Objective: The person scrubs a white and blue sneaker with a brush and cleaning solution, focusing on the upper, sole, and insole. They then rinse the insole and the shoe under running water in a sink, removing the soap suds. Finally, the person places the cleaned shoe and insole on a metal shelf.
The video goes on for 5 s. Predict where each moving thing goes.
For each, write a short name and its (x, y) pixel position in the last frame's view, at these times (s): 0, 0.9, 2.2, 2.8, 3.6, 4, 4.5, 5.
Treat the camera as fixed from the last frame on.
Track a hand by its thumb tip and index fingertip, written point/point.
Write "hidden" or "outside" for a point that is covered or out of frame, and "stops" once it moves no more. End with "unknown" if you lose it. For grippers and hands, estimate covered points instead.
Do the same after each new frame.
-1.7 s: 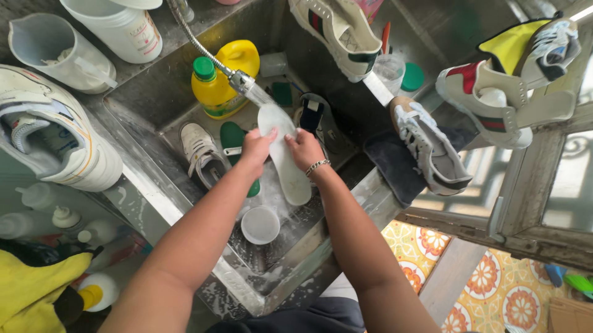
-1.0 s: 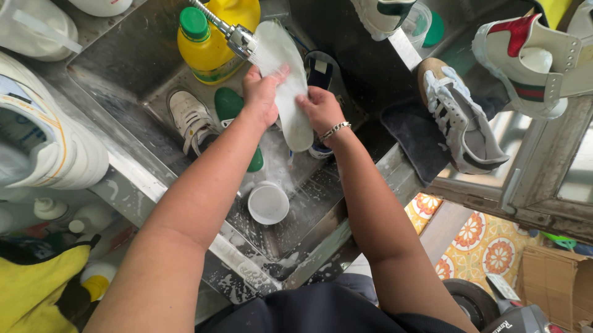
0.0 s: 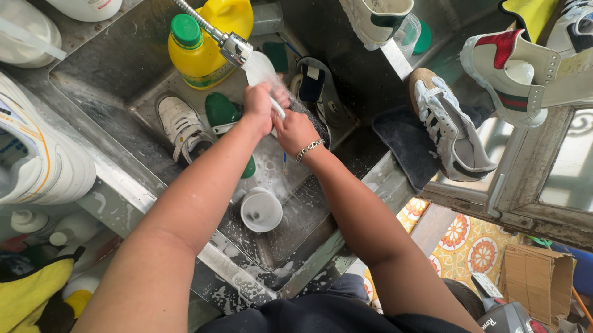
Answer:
white insole: (267, 90) (280, 104) (284, 81) (281, 73) (279, 79) (292, 81) (313, 91) (293, 146)
left hand: (271, 85)/(278, 79) (268, 86)/(281, 92) (290, 92)/(289, 82) (277, 79)/(277, 81) (286, 97)/(286, 95) (272, 88)/(278, 95) (262, 70)/(265, 86) (267, 77)/(268, 84)
right hand: (274, 120)/(281, 125) (285, 101)/(289, 116) (296, 84)/(297, 93) (288, 90)/(286, 88) (289, 77)/(281, 83) (281, 84)/(271, 74) (298, 101)/(309, 92) (289, 125)/(298, 123)

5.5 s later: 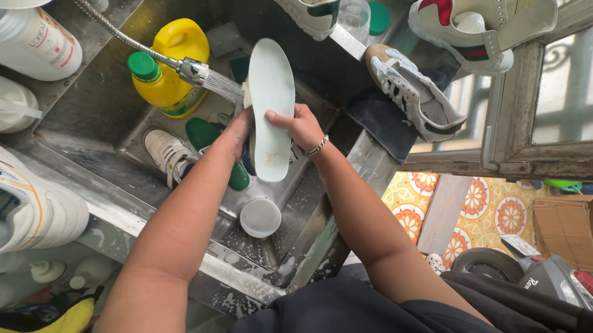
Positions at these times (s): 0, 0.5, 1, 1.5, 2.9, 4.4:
white insole: (271, 109) (297, 104) (282, 146) (287, 164) (266, 125) (269, 153)
white and blue sneaker: (249, 120) (237, 90) (227, 87) (255, 102) (258, 100) (259, 129)
left hand: (261, 101)/(273, 110) (240, 86)/(242, 79) (228, 80)/(240, 79) (238, 84)/(264, 95) (231, 88)/(260, 91) (241, 84)/(244, 79)
right hand: (269, 115)/(267, 116) (289, 120)/(301, 91) (272, 147)/(277, 122) (271, 133)/(268, 133) (269, 103)/(264, 103) (271, 137)/(288, 121)

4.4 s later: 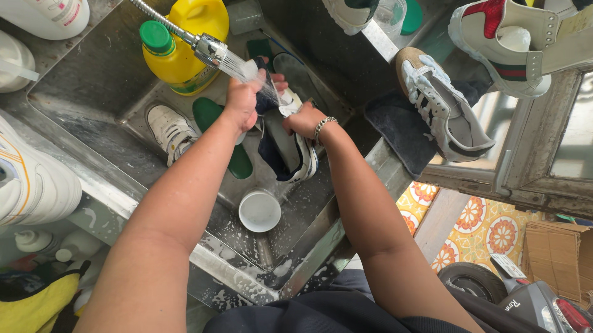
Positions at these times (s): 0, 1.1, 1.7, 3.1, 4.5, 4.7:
white insole: (283, 146) (290, 134) hidden hidden hidden hidden
white and blue sneaker: (282, 125) (292, 114) (286, 95) (274, 115) (278, 91) (280, 88)
left hand: (262, 69)/(267, 63) (270, 65)/(261, 64) (276, 81)/(274, 83) (253, 58)/(256, 63) (254, 91)/(257, 71) (259, 98)/(258, 75)
right hand: (287, 130)/(306, 114) (297, 116)/(315, 95) (299, 102)/(310, 84) (284, 120)/(289, 102) (286, 109)/(299, 76) (287, 108)/(303, 74)

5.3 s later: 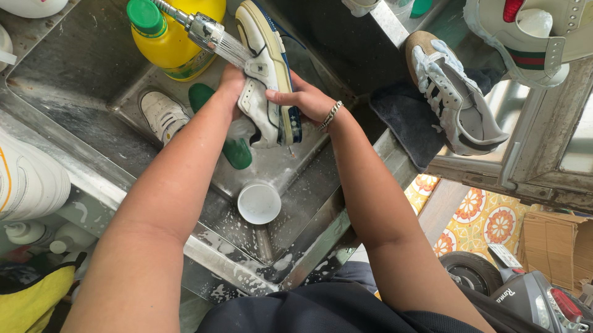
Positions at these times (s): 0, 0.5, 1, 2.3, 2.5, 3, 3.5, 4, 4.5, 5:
white and blue sneaker: (270, 79) (275, 70) (283, 67) (281, 71) (281, 68) (278, 71) (280, 74) (279, 70) (280, 67) (281, 65)
left hand: (249, 62)/(261, 63) (254, 57)/(262, 60) (294, 75)/(285, 75) (294, 60)/(286, 73) (288, 55)/(285, 73) (291, 60)/(280, 58) (284, 48)/(280, 59) (286, 58)/(280, 53) (280, 49)/(278, 55) (284, 48)/(280, 63)
right hand: (268, 94)/(274, 67) (270, 72)/(293, 44) (297, 49)/(296, 62) (296, 52)/(287, 66) (297, 51)/(288, 61) (292, 62)/(285, 68) (291, 59)/(284, 69) (291, 58)/(292, 59) (290, 55)/(294, 56) (292, 55)/(299, 53)

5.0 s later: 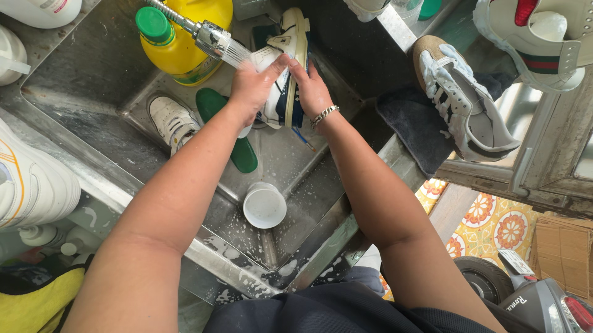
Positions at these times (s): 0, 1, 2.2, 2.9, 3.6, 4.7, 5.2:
white and blue sneaker: (283, 72) (288, 78) (277, 71) (279, 71) (290, 77) (279, 50) (266, 38)
left hand: (285, 56)/(281, 70) (283, 50)/(281, 80) (275, 64)/(275, 49) (279, 54)/(274, 55) (298, 63)/(269, 84) (246, 59)/(261, 63) (250, 62)/(262, 63)
right hand: (293, 62)/(301, 59) (300, 60)/(283, 73) (284, 68)/(300, 55) (285, 69)/(287, 57) (299, 56)/(285, 73) (271, 76)/(305, 26) (262, 86)/(289, 28)

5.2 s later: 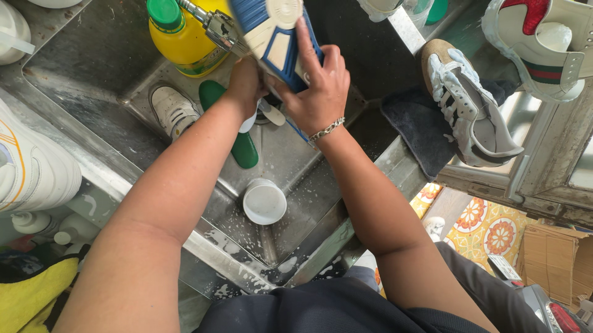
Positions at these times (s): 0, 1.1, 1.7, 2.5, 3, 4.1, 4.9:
white and blue sneaker: (278, 32) (276, 73) (288, 51) (301, 53) (297, 42) (330, 36) (302, 112)
left hand: (259, 57)/(271, 58) (257, 83)/(260, 75) (256, 87)/(261, 72) (270, 90)/(278, 84) (286, 99)/(265, 84) (287, 71)/(294, 66) (277, 69)/(296, 65)
right hand: (272, 81)/(305, 23) (272, 83)/(282, 77) (286, 63)/(315, 56) (296, 60)/(326, 62) (293, 46)/(324, 45) (326, 34)/(366, 25) (297, 112)/(328, 102)

